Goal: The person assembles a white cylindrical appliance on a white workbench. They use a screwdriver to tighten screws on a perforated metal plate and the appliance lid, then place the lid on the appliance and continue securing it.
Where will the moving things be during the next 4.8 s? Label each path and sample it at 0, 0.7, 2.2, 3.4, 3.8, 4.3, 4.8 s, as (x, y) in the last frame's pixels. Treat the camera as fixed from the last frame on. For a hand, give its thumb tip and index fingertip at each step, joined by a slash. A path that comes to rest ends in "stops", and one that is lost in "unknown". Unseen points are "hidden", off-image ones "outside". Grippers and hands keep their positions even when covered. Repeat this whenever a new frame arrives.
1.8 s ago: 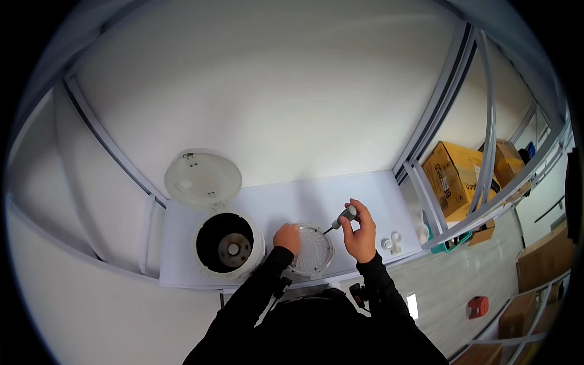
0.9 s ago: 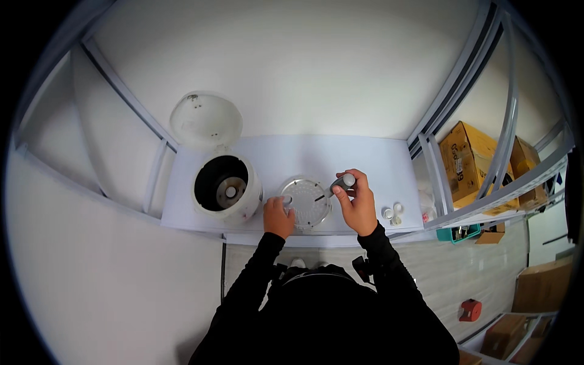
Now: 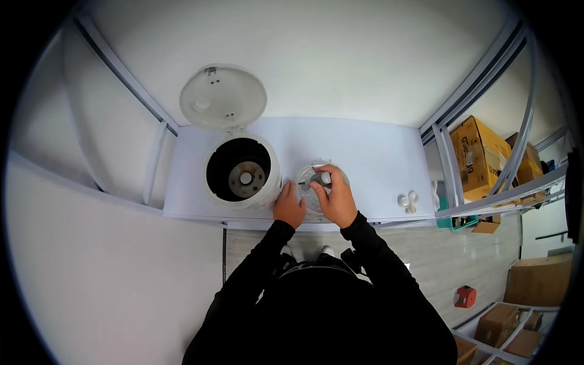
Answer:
grey-handled screwdriver: (318, 179) (307, 174) (293, 169) (302, 170) (299, 173) (302, 170) (299, 174)
right hand: (312, 184)/(321, 169) (301, 178)/(309, 163) (289, 171)/(286, 152) (301, 169)/(297, 151) (299, 173)/(295, 154) stops

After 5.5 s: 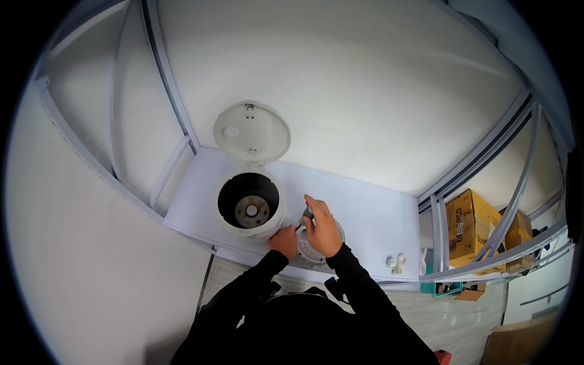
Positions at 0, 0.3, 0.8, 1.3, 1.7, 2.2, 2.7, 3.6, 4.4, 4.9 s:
grey-handled screwdriver: (307, 216) (313, 216) (333, 213) (336, 218) (339, 221) (342, 225) (319, 243) (308, 249) (304, 243) (309, 238)
left hand: (296, 235)/(293, 230) (296, 232)/(292, 231) (298, 238)/(295, 237) (298, 240)/(297, 237) (295, 237)/(293, 237) (296, 246)/(293, 239) (298, 256)/(296, 250) stops
right hand: (307, 219)/(307, 196) (314, 219)/(315, 197) (336, 214)/(340, 197) unknown

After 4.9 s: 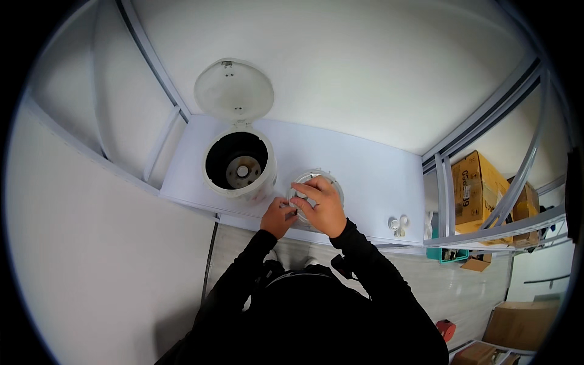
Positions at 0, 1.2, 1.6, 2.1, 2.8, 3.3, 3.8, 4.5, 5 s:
grey-handled screwdriver: (300, 196) (298, 191) (302, 187) (334, 175) (353, 180) (368, 181) (347, 200) (336, 209) (333, 208)
left hand: (296, 217)/(293, 211) (296, 217)/(293, 212) (296, 217)/(292, 213) (298, 209)/(297, 205) (299, 212)/(300, 212) (300, 210)/(293, 200) (313, 229)/(290, 188) (309, 227)/(289, 190) (308, 228)/(290, 189)
right hand: (297, 202)/(293, 183) (301, 196)/(293, 175) (300, 192)/(301, 165) (336, 172)/(348, 155) (353, 178)/(364, 161) (371, 177)/(380, 160) (337, 206)/(343, 179) (327, 222)/(334, 189) (326, 221)/(333, 190)

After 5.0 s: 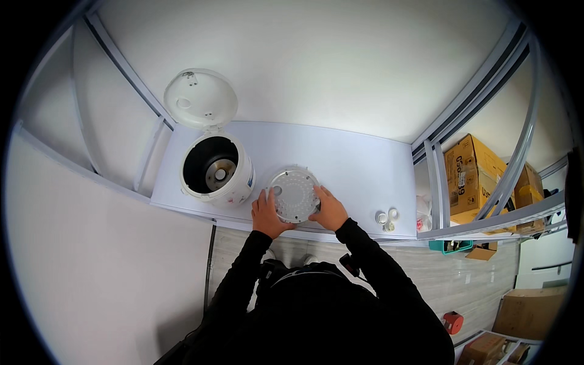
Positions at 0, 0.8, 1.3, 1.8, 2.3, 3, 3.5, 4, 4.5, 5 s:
grey-handled screwdriver: (318, 205) (361, 219) (365, 216) (358, 211) (357, 211) (362, 201) (348, 207) (268, 178) (224, 157) (225, 153)
round perforated metal plate: (295, 194) (342, 201) stops
left hand: (293, 227)/(272, 188) (335, 233)/(323, 194) (342, 234)/(326, 199) (339, 233)/(320, 198) (335, 233)/(315, 198) (333, 226)/(320, 199) (319, 205)/(327, 195) (252, 164)/(257, 150) (221, 149)/(224, 129) (224, 147)/(228, 128)
right hand: (310, 219)/(316, 187) (353, 229)/(364, 196) (356, 227)/(366, 196) (348, 219)/(364, 193) (347, 220)/(365, 194) (354, 199)/(359, 186) (342, 205)/(353, 193) (271, 200)/(275, 178) (214, 173)/(224, 155) (214, 168)/(226, 153)

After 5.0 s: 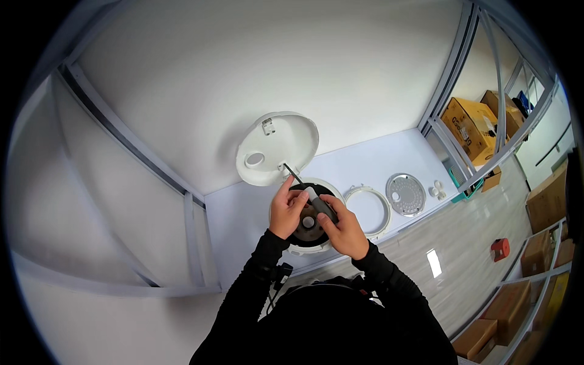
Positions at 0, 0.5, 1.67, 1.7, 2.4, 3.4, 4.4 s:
grey-handled screwdriver: (314, 198) (309, 196) (312, 197) (312, 198) (313, 197) (314, 198) (331, 202)
left hand: (305, 194)/(292, 176) (305, 194)/(294, 177) (310, 194)/(307, 183) (311, 195)/(307, 183) (311, 195)/(311, 186) (307, 194)/(309, 184) (281, 182)/(285, 179)
right hand: (321, 216)/(322, 196) (315, 219)/(316, 198) (318, 220)/(323, 202) (318, 220)/(323, 202) (321, 222)/(325, 204) (323, 217)/(325, 205) (343, 220)/(344, 208)

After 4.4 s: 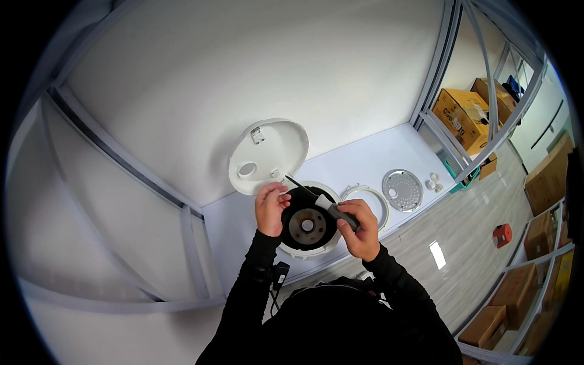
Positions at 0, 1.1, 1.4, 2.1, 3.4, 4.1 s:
grey-handled screwdriver: (327, 204) (305, 200) (303, 201) (302, 203) (302, 210) (302, 204)
left hand: (276, 188)/(280, 185) (298, 197)/(304, 202) (297, 198)/(302, 204) (294, 197)/(298, 208) (295, 195)/(302, 203) (293, 194)/(301, 201)
right hand: (340, 221)/(341, 209) (315, 223)/(313, 210) (314, 226)/(309, 215) (313, 225)/(314, 207) (309, 233)/(312, 207) (309, 226)/(312, 203)

